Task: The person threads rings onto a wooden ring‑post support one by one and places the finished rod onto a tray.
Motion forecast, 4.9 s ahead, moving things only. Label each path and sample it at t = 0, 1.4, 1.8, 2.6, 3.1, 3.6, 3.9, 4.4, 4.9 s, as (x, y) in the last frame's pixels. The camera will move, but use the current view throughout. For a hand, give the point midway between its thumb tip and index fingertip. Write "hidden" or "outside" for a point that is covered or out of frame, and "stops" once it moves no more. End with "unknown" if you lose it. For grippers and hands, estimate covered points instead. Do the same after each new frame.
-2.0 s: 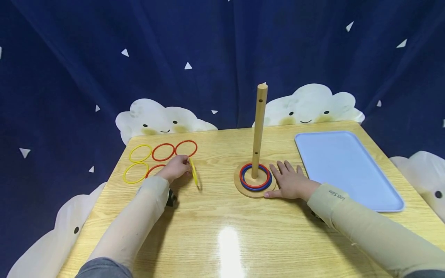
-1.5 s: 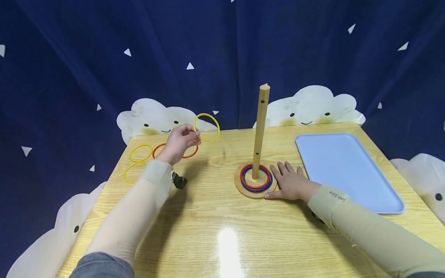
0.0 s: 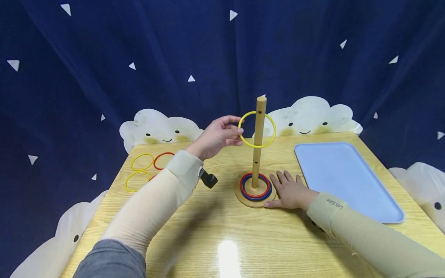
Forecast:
yellow plastic ring: (257, 130) (255, 183) stops
red plastic ring: (159, 183) (159, 183) (159, 183) (159, 183) (159, 183) (159, 183) (161, 182) (161, 194) (170, 175)
left hand: (245, 128) (245, 178) (246, 180) (189, 159) (146, 172) (148, 186) (153, 184) (150, 190) unknown

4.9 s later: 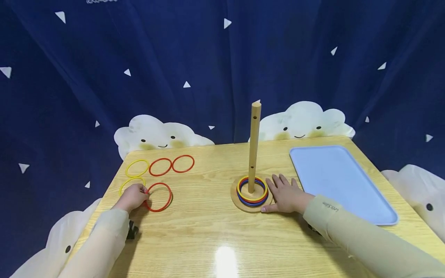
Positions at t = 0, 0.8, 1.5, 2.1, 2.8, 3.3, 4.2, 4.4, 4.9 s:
red plastic ring: (166, 180) (184, 145) (214, 98) (251, 124) (251, 174) (250, 185) (252, 188) stops

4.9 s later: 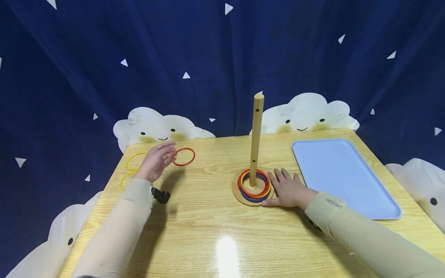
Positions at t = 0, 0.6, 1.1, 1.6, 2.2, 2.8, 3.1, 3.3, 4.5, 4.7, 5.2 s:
yellow plastic ring: (133, 181) (133, 181) (133, 181) (133, 181) (135, 187) (150, 192) (168, 181) (174, 166) (234, 90) (246, 95) (255, 149)
left hand: (178, 145) (123, 154) (119, 171) (122, 181) (124, 188) (141, 189) (160, 175) (169, 164) (218, 95) (229, 99) (243, 142)

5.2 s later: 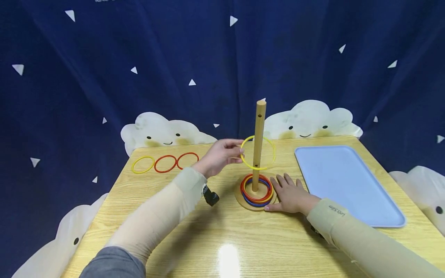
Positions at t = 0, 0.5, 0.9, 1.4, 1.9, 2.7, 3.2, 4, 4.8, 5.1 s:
yellow plastic ring: (258, 153) (258, 180) (257, 185) stops
red plastic ring: (188, 161) (188, 161) (188, 161) (188, 161) (188, 161) (188, 161) (187, 160) (194, 167) (191, 172) (192, 173)
left hand: (246, 146) (248, 172) (247, 178) (249, 179) (247, 179) (199, 163) (182, 163) (186, 167) (184, 176) (185, 173)

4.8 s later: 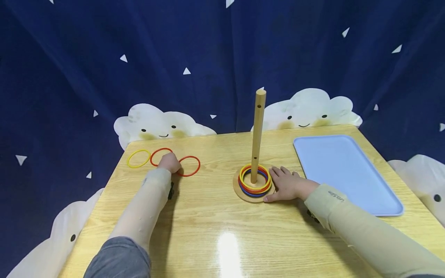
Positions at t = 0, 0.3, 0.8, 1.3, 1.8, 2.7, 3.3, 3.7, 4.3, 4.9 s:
red plastic ring: (188, 166) (189, 167) (198, 153) (206, 123) (220, 89) (254, 123) (252, 160) (251, 173) stops
left hand: (181, 170) (183, 167) (189, 151) (198, 124) (207, 91) (241, 122) (242, 157) (243, 167) (243, 171) (201, 148)

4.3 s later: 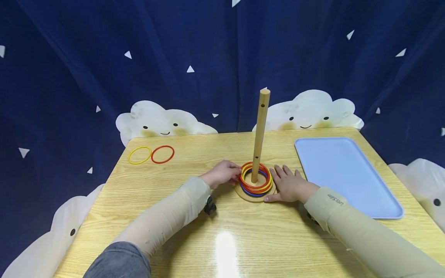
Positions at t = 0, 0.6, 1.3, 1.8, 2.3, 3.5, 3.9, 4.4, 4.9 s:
red plastic ring: (163, 154) (163, 154) (163, 154) (163, 155) (171, 151) (172, 164) (192, 134) (213, 93) (247, 82)
left hand: (244, 170) (202, 146) (158, 152) (156, 159) (165, 160) (161, 165) (181, 134) (200, 99) (225, 87)

